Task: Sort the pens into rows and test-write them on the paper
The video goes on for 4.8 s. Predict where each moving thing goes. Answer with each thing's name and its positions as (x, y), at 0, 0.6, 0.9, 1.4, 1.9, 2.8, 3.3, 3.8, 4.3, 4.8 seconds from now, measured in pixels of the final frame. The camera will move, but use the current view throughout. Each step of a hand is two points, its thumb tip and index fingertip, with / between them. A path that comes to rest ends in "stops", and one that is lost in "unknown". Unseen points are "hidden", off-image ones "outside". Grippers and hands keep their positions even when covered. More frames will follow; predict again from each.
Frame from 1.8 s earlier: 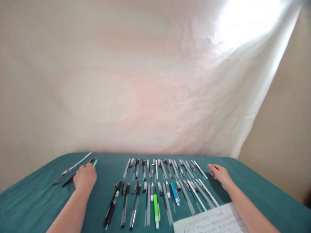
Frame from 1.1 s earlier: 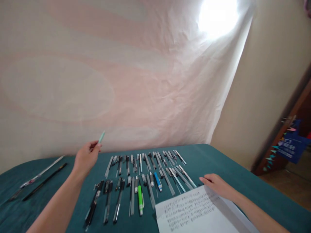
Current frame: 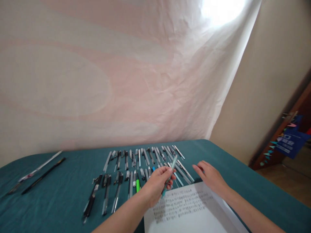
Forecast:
mint green pen: (170, 173) (172, 181) (172, 183) (174, 187) (172, 187) (172, 190) (171, 190) (171, 190) (172, 189) (171, 196)
left hand: (173, 169)/(175, 173) (174, 179)/(175, 186) (175, 181)/(175, 188) (174, 181)/(180, 188) (173, 179)/(179, 188) (174, 181)/(178, 188) (172, 180)/(178, 188) (171, 178)/(176, 185) stops
right hand: (195, 167)/(200, 174) (177, 162)/(177, 167) (177, 163)/(178, 168) (178, 163)/(176, 165) (176, 164)/(174, 167) (175, 166)/(177, 170) (175, 166)/(177, 170) (176, 165)/(172, 167) (176, 169)/(174, 168) (175, 169)/(175, 171)

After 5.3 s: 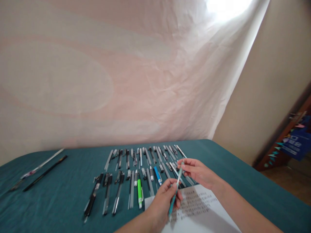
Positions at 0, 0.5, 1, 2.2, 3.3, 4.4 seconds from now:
mint green pen: (174, 197) (174, 204) (173, 206) (172, 207) (178, 198) (195, 168)
left hand: (178, 182)/(180, 185) (178, 182)/(180, 190) (180, 184)/(181, 192) (176, 180)/(180, 189) (179, 183)/(181, 180) (170, 176)/(171, 172)
right hand: (183, 166)/(179, 164) (181, 166)/(177, 164) (194, 156)/(194, 153) (181, 177)/(178, 179) (190, 163)/(190, 166) (193, 167)/(195, 170)

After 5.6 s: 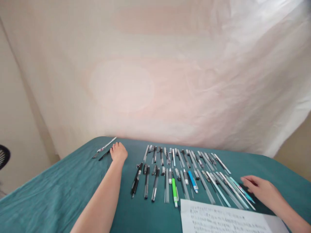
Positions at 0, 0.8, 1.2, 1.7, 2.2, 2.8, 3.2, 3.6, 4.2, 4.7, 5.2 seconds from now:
black pen: (106, 153) (116, 155) (166, 137) (187, 153) (186, 155) (181, 155) (153, 143) (138, 145) (164, 153) (175, 163) (176, 162)
black pen cap: hidden hidden (169, 132) (190, 147) (187, 150) (186, 150) (161, 140) (142, 145) stops
left hand: (125, 147)/(124, 143) (124, 146)/(121, 146) (167, 137)/(167, 140) (191, 153)/(192, 159) (190, 155)/(192, 161) (189, 155)/(188, 158) (160, 143)/(159, 144) (143, 145)/(141, 144) (163, 140)/(167, 141) (171, 147)/(176, 148) (172, 149)/(175, 150)

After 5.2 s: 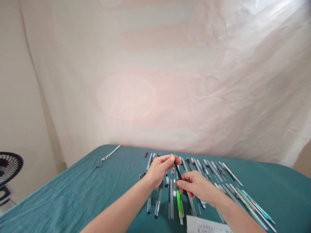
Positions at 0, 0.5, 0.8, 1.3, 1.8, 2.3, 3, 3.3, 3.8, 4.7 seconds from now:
left hand: (174, 159)/(178, 159) (173, 158)/(176, 158) (172, 157)/(175, 158) (171, 156)/(174, 158) (169, 156)/(173, 156) (155, 149)/(157, 151) (144, 160)/(143, 162) (148, 156)/(148, 157) (170, 161)/(171, 163) (147, 146)/(147, 145)
right hand: (178, 182)/(181, 192) (177, 179)/(182, 183) (177, 180)/(181, 187) (178, 177)/(180, 183) (180, 173)/(177, 181) (177, 180)/(182, 183) (176, 180)/(181, 185) (176, 180)/(181, 185) (177, 180)/(181, 184) (178, 182)/(183, 187)

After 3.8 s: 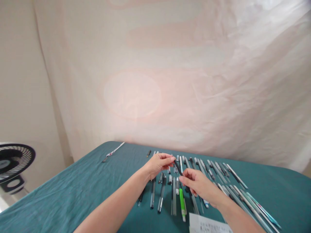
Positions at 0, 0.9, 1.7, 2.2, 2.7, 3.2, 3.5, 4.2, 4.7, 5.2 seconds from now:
black pen: (182, 175) (182, 176) (185, 169) (167, 158) (147, 156) stops
left hand: (174, 159)/(175, 160) (151, 143)/(150, 142) (166, 149)/(165, 152) (167, 152)/(168, 156) (152, 153)/(150, 151) (155, 150)/(154, 152) (174, 155)/(174, 157) outside outside outside
right hand: (180, 177)/(185, 182) (181, 180)/(186, 184) (184, 171)/(187, 178) (183, 169)/(182, 177) (186, 167)/(184, 175) (188, 166)/(186, 175) (187, 169)/(188, 175) (239, 163)/(237, 164) (245, 175)/(248, 179) (241, 176)/(242, 175)

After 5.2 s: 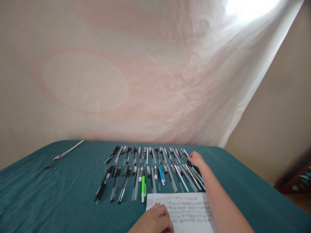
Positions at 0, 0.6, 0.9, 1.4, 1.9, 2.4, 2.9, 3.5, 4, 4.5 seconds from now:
white pen barrel: (188, 156) (193, 156) (166, 155) (141, 177) (148, 189) (151, 195) stops
thin pen refill: hidden hidden hidden (146, 180) (162, 149) (156, 152) (157, 153) (152, 162) (154, 171) (154, 172)
left hand: outside (170, 224)/(173, 224) (160, 197)/(162, 190) (142, 175)/(145, 179) (148, 180)/(150, 182) (153, 189)/(158, 185) (153, 189)/(158, 187) (152, 187)/(157, 184) (153, 188)/(157, 186) (153, 188)/(157, 188)
right hand: (190, 158)/(191, 157) (193, 159)/(193, 160) (172, 161)/(169, 163) (157, 189)/(156, 190) (161, 156)/(162, 157) (156, 154)/(156, 155) (155, 156)/(158, 156) (152, 169)/(154, 169) (183, 152)/(184, 154) unknown

